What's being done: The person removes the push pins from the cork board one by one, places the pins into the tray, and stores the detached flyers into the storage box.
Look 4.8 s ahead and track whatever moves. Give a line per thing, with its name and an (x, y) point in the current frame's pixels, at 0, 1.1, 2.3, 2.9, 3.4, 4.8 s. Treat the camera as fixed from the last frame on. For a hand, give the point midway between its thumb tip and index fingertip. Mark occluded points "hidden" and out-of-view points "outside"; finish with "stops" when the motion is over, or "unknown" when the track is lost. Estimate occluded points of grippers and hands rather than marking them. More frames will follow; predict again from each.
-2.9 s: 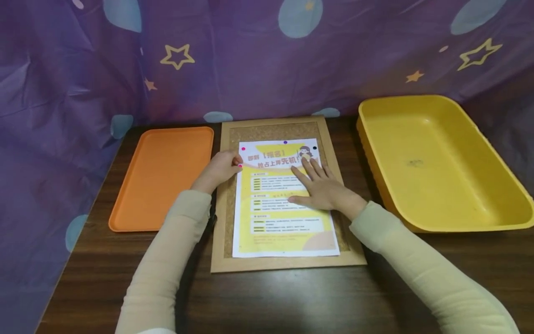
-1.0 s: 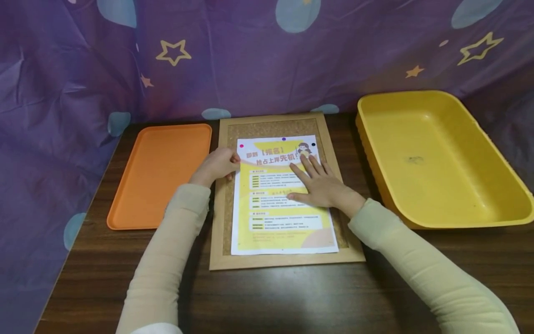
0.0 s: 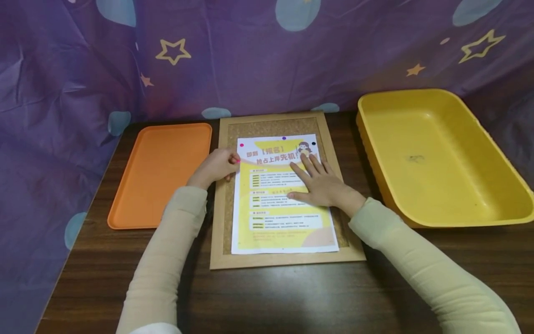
pink push pin: (239, 161) (237, 160) (200, 157) (181, 163) (176, 168) (175, 173)
left hand: (248, 164) (247, 161) (213, 157) (193, 162) (186, 167) (186, 174)

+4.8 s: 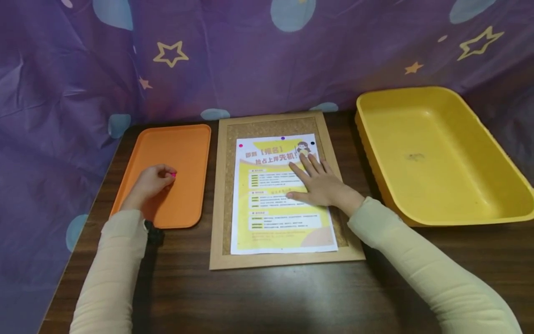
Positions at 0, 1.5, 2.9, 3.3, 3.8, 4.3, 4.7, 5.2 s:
pink push pin: (174, 174) (224, 145) hidden hidden (191, 164) stops
left hand: (186, 175) (234, 146) (202, 160) (212, 152) (243, 146) (250, 147) stops

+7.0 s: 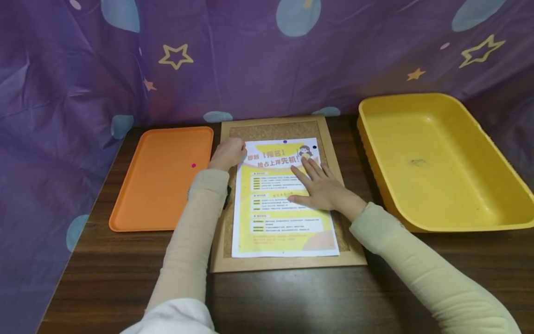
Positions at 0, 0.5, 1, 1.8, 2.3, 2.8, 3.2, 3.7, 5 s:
pink push pin: (244, 147) (243, 147) (242, 147) (242, 146) (243, 146) (242, 146) (243, 146) (241, 145) (200, 150)
left hand: (250, 153) (249, 152) (248, 152) (248, 152) (248, 152) (248, 152) (249, 151) (254, 149) (211, 149)

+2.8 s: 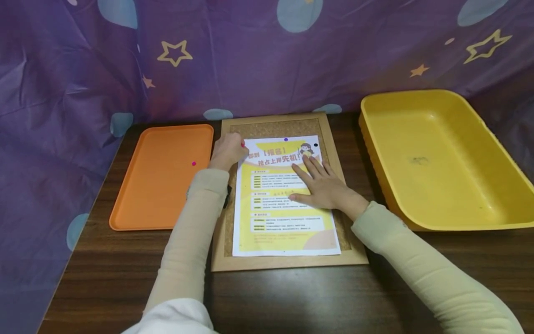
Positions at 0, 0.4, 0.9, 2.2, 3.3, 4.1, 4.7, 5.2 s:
pink push pin: (243, 145) (243, 144) (242, 143) (200, 148) (179, 167) stops
left hand: (249, 151) (250, 150) (254, 147) (211, 148) (190, 167) (195, 143) (248, 128) (281, 130)

